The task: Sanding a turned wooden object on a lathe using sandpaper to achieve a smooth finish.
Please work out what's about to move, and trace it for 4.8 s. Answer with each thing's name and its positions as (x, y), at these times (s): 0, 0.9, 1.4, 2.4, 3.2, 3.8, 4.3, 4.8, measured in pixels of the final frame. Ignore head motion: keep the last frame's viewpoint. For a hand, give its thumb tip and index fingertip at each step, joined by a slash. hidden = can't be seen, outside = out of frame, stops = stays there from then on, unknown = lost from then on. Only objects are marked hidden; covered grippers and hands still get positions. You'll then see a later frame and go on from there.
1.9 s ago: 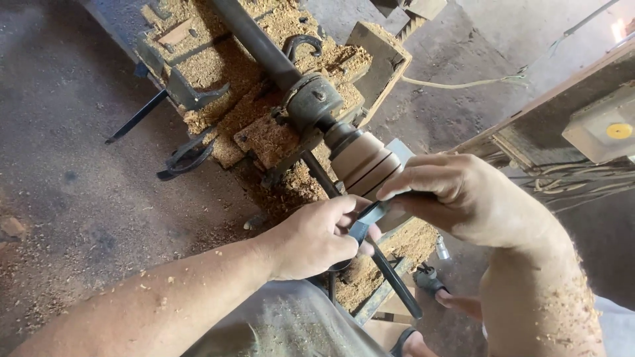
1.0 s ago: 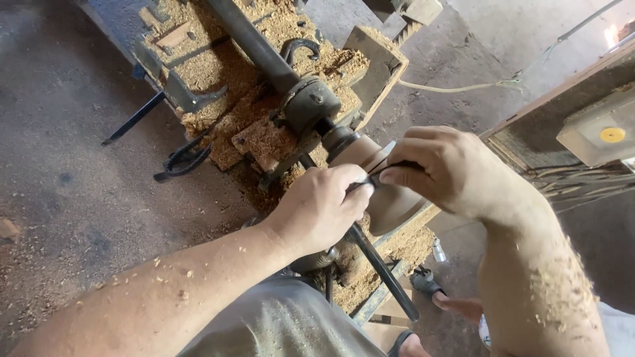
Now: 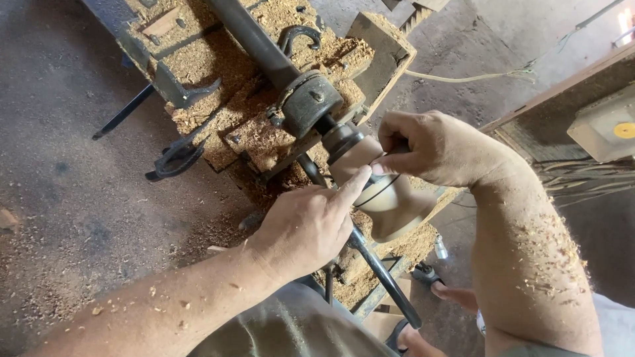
folded gray sandpaper strip: (377, 177) (388, 170) (398, 188) (380, 179) (359, 146) (358, 152) (354, 157) (346, 160)
left hand: (346, 212)/(364, 166) (347, 212)/(385, 175) (356, 218)/(401, 189) (356, 215)/(373, 170) (333, 186)/(353, 143) (337, 193)/(354, 149) (332, 195)/(352, 151) (320, 193)/(340, 141)
right hand: (379, 161)/(401, 156) (397, 173)/(403, 163) (410, 190)/(415, 180) (382, 158)/(397, 158) (362, 135)/(374, 131) (364, 145)/(376, 140) (363, 149)/(375, 140) (362, 163)/(369, 142)

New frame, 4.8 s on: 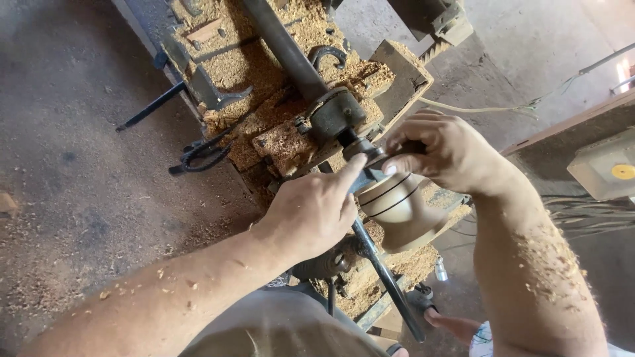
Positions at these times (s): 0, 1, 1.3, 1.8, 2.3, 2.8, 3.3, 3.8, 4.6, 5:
folded gray sandpaper strip: (371, 174) (398, 173) (404, 178) (395, 174) (396, 174) (410, 188) (407, 186) (406, 188) (415, 198) (422, 211)
left hand: (345, 201)/(368, 155) (386, 183)/(368, 197) (393, 190)/(372, 199) (380, 187)/(365, 195) (387, 185)/(370, 194) (396, 213)/(407, 186) (386, 210)/(399, 183) (385, 215)/(398, 188) (375, 220)/(408, 199) (395, 239)/(409, 222)
right hand: (385, 177)/(392, 159) (409, 175)/(407, 164) (418, 180)/(414, 170) (404, 172)/(408, 163) (406, 175)/(410, 162) (417, 178)/(432, 175) (414, 171)/(435, 172) (422, 179)/(423, 178) (433, 189)/(425, 191) (425, 204)/(429, 198)

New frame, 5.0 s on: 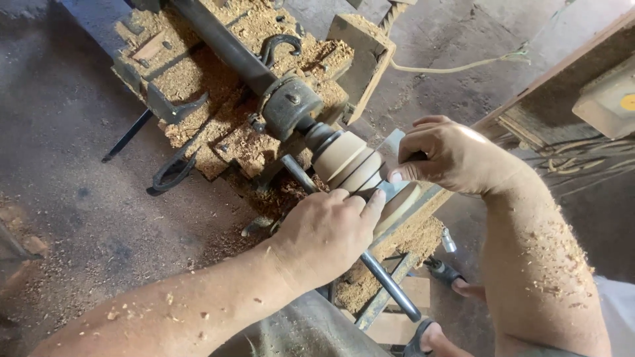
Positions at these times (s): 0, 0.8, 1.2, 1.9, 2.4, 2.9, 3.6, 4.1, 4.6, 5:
folded gray sandpaper strip: (389, 187) (395, 187) (400, 192) (407, 205) (410, 207) (409, 204) (378, 271) (406, 258) (403, 241) (408, 237)
left hand: (362, 221)/(377, 201) (370, 212)/(387, 188) (372, 218)/(390, 198) (369, 230)/(399, 210) (369, 231)/(403, 214) (368, 230)/(403, 213) (356, 265)/(341, 279) (365, 251)/(359, 265) (370, 230)/(358, 236) (366, 228)/(345, 237)
right hand: (391, 180)/(399, 172) (399, 175)/(418, 173) (400, 184)/(426, 183) (422, 200)/(428, 192) (421, 202)/(428, 194) (419, 201)/(430, 194) (387, 283)/(412, 286) (398, 267)/(435, 247) (379, 239)/(392, 234) (382, 235)/(392, 238)

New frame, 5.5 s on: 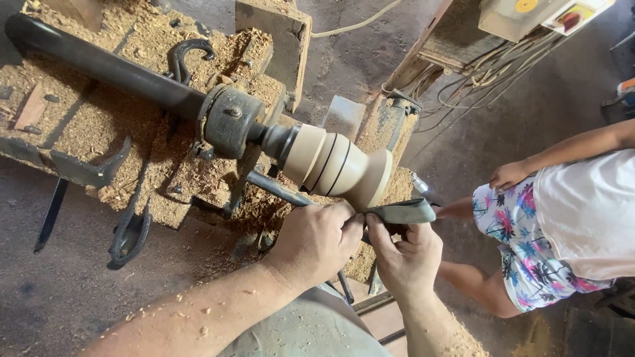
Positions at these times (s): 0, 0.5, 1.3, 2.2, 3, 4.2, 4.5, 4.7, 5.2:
folded gray sandpaper strip: (397, 212) (397, 212) (397, 211) (395, 210) (455, 264) (367, 202) (354, 201) (355, 199) hidden
left hand: (361, 219)/(344, 233) (360, 218)/(345, 234) (360, 218)/(348, 232) (359, 219)/(345, 235) (419, 324)/(399, 317) (419, 312)/(425, 303) (422, 311)/(429, 303) (425, 312)/(430, 306) (425, 320)/(430, 311)
right hand: (373, 217)/(383, 214) (373, 217)/(378, 214) (372, 217)/(378, 214) (370, 217)/(381, 215) (452, 282)/(445, 261) (365, 221)/(373, 194) (360, 224)/(360, 189) (362, 219)/(362, 187) (367, 211)/(353, 185)

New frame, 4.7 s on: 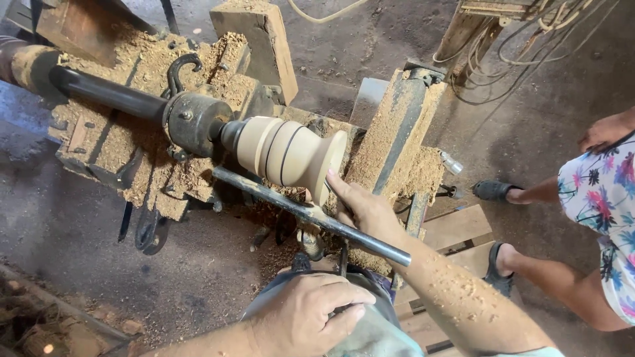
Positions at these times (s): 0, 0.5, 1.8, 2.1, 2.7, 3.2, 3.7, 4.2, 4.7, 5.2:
folded gray sandpaper strip: (329, 185) hidden (331, 198) (330, 198) (327, 207) (326, 207) (330, 195) (328, 196) (315, 225) (299, 263)
left hand: (361, 306)/(373, 300) (359, 315)/(372, 306) (358, 341)/(370, 334) (357, 340)/(369, 335) (361, 335)/(373, 330) (360, 332)/(372, 325) (358, 322)/(367, 316) (361, 316)/(370, 312) (343, 314)/(357, 314) (318, 312)/(335, 305)
right hand: (345, 206)/(330, 172) (340, 197)/(318, 170) (325, 227)/(337, 183) (331, 235)/(337, 187) (328, 241)/(334, 198) (325, 244)/(329, 201) (328, 224)/(336, 181) (327, 231)/(333, 184) (317, 227)/(323, 177) (361, 246)/(368, 208)

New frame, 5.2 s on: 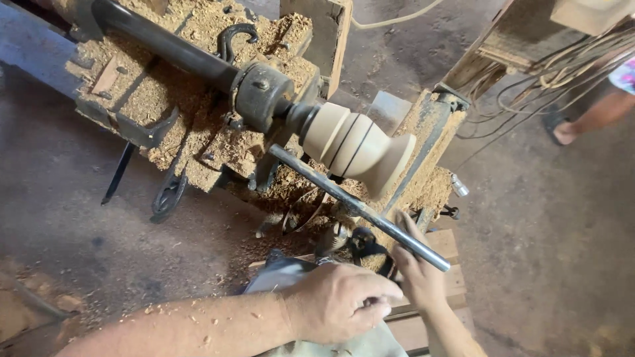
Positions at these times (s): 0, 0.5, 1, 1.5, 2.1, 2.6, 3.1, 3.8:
folded gray sandpaper strip: (366, 253) (355, 297) (248, 271) (243, 273) (236, 289) (274, 275) (362, 294) (397, 198)
left hand: (384, 303)/(399, 298) (350, 322)/(339, 315) (228, 260)/(236, 285) (236, 270)/(254, 271) (224, 263)/(253, 244) (259, 289)/(284, 283) (364, 273)/(375, 285) (399, 217)/(378, 234)
right hand: (396, 247)/(403, 212) (353, 320)/(335, 349) (263, 320)/(255, 307) (239, 329)/(252, 285) (237, 337)/(229, 305) (273, 314)/(282, 270) (377, 311)/(383, 272) (396, 201)/(407, 186)

